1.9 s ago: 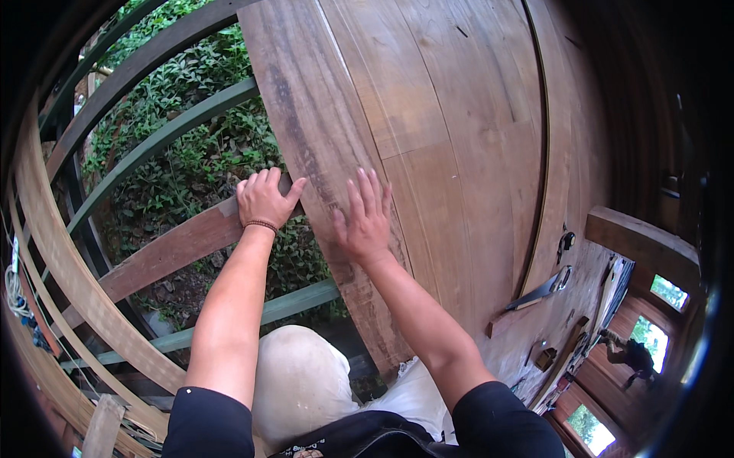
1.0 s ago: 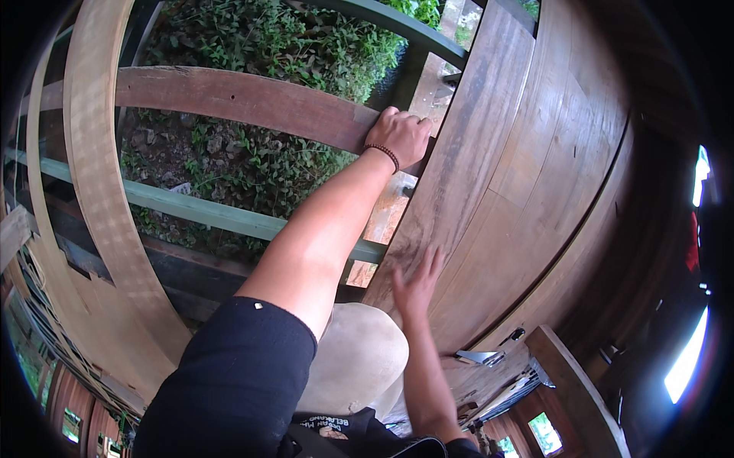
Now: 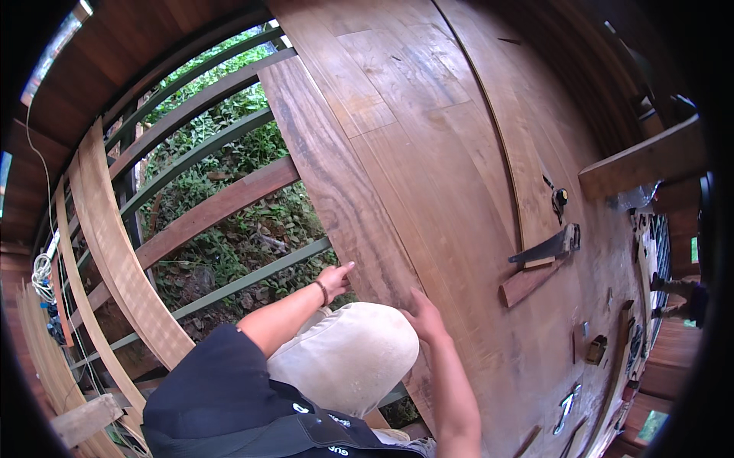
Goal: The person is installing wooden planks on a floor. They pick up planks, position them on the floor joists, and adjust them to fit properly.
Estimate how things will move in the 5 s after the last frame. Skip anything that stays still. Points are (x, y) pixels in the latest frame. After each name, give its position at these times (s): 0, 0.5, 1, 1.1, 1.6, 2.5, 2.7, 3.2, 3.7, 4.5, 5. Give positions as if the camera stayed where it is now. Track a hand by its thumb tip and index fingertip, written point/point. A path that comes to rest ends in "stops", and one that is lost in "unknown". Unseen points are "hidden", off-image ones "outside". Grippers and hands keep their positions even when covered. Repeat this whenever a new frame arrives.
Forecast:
long dark-grained wooden plank: (373, 258) (371, 277) (423, 295) (421, 293) (416, 295) (437, 321) (417, 313) (462, 377) (457, 383) (450, 392) (421, 380)
left hand: (351, 263)/(351, 269) (350, 264)/(349, 265) (418, 238)/(386, 221) (419, 236)/(384, 217) (409, 239)/(379, 217) (397, 228)/(384, 214) (390, 218)/(382, 214) (368, 190)/(368, 192) (366, 179)/(364, 184) (358, 196)/(350, 200) (333, 218)/(324, 222)
right hand: (401, 314)/(414, 290) (431, 414)/(445, 384) (466, 377)/(471, 376) (467, 375)/(473, 374) (460, 380)/(468, 381) (453, 381)/(462, 377) (478, 384)/(491, 369) (495, 453)/outside (484, 449)/(479, 441) (478, 442)/(472, 439) (443, 448)/(436, 441)

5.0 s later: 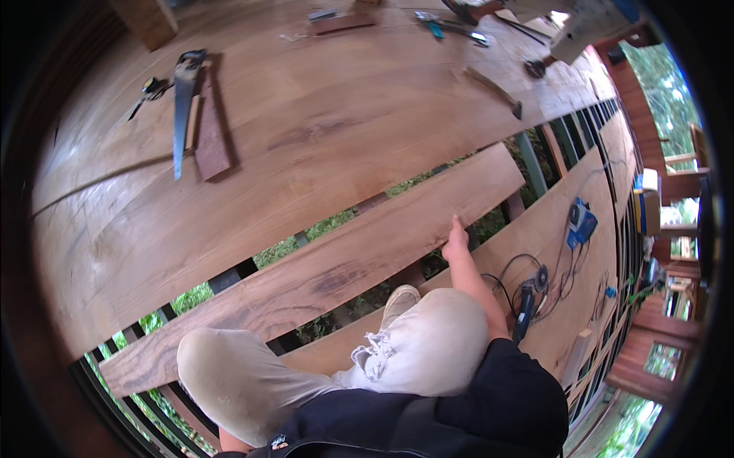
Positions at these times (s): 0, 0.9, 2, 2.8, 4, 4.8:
long dark-grained wooden plank: (321, 273) (233, 293) (234, 287) (232, 290) (321, 258) (319, 251)
left hand: (176, 344)/(188, 342) (201, 325)/(216, 332) (197, 327)/(213, 334) (197, 325)/(213, 330) (192, 315)/(202, 318) (189, 285)/(195, 292)
right hand: (457, 214)/(449, 218) (456, 200)/(450, 210) (460, 202)/(451, 208) (461, 201)/(452, 208) (433, 210)/(434, 220) (415, 223)/(415, 234)

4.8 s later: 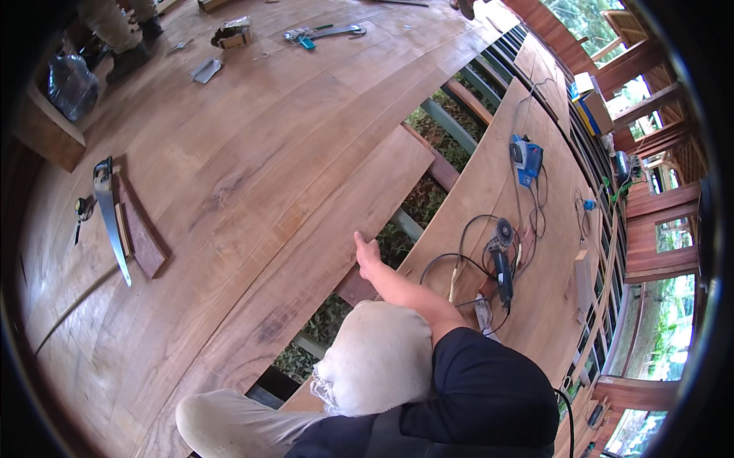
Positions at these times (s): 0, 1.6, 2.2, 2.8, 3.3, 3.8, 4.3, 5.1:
long dark-grained wooden plank: (281, 295) (277, 342) (250, 353) (252, 344) (225, 372) stops
left hand: (188, 371)/(197, 374) (209, 411)/(221, 411) (209, 408)/(225, 409) (213, 399)/(228, 398) (212, 428)/(224, 428) outside outside outside
right hand: (356, 232)/(364, 241) (376, 221)/(374, 230) (375, 214)/(372, 223) (371, 209)/(369, 218) (331, 213)/(346, 204) (165, 342)/(148, 319) (169, 349)/(150, 325) (165, 335)/(148, 314)

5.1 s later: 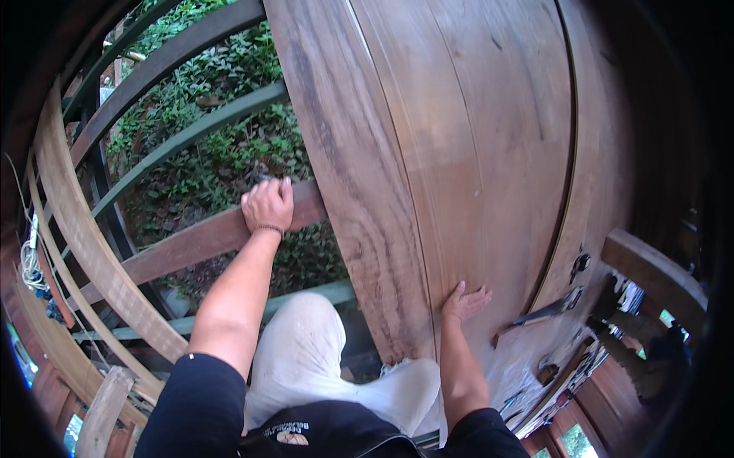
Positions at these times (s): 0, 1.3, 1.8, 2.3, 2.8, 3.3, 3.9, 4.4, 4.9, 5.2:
long dark-grained wooden plank: (361, 206) (351, 171) (346, 167) (348, 170) (345, 174) (339, 167) (348, 155) (345, 155) (347, 147) (349, 139)
left hand: (287, 180)/(278, 192) (294, 30)/(284, 42) (292, 31)/(284, 40) (291, 34)/(282, 44) (284, 11)/(263, 32) (284, 13)/(262, 37) (246, 17)/(284, 29) (270, 22)/(269, 35) (285, 13)/(271, 35) (291, 9)/(273, 30)
right hand: (462, 281)/(487, 284) (447, 85)/(482, 92) (443, 88)/(482, 92) (444, 87)/(481, 91) (443, 83)/(480, 87) (441, 89)/(479, 90) unknown

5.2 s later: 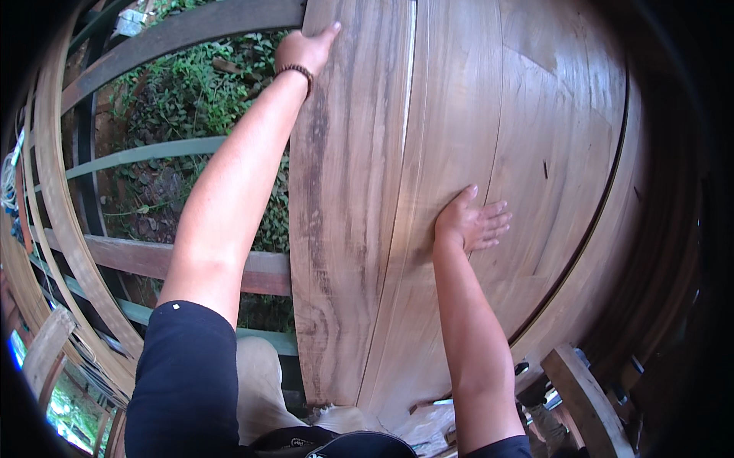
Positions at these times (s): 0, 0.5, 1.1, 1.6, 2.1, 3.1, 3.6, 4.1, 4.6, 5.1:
long dark-grained wooden plank: (342, 223) (348, 308) (348, 308) (348, 308) (348, 308) (348, 308) (348, 308) (348, 308) (348, 308) (330, 367)
left hand: (340, 26)/(310, 40) (368, 215)/(357, 164) (359, 223)/(363, 176) unknown
right hand: (472, 187)/(505, 205) (472, 181)/(507, 199) (384, 272)/(423, 258) (299, 316)/(313, 293) unknown

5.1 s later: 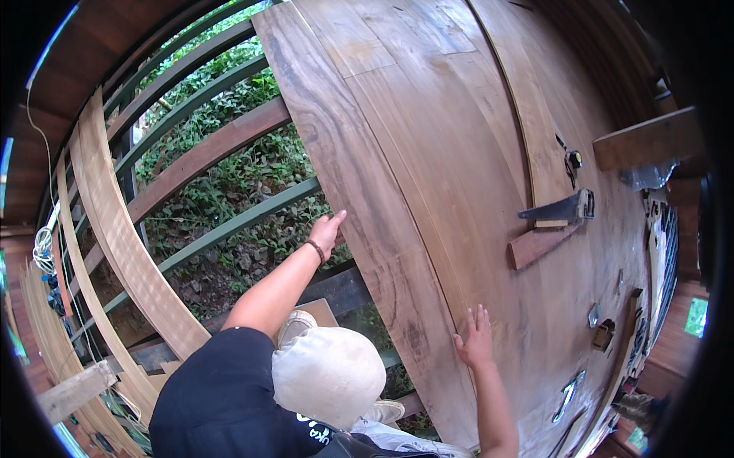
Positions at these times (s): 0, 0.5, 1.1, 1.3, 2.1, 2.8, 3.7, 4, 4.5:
long dark-grained wooden plank: (384, 252) (379, 255) (353, 288) (347, 286) (327, 266) stops
short reddish wood block: (539, 244) (539, 244) (539, 244) (539, 244) (539, 244) (539, 244) (540, 239) (553, 255) (532, 321)
left hand: (344, 210)/(345, 217) (343, 211)/(344, 211) (300, 229)/(305, 229) (293, 223)/(300, 231) (414, 208)/(431, 180) (406, 260)/(426, 211) (417, 270)/(442, 231) (426, 269)/(449, 233) (455, 257)/(458, 240)
right hand: (455, 338)/(470, 311) (475, 372)/(492, 358) (476, 371)/(492, 362) (478, 368)/(494, 361) (493, 344)/(510, 343) (483, 354)/(504, 353) (508, 241)/(537, 252) (524, 293)/(549, 281) (494, 338)/(522, 325)

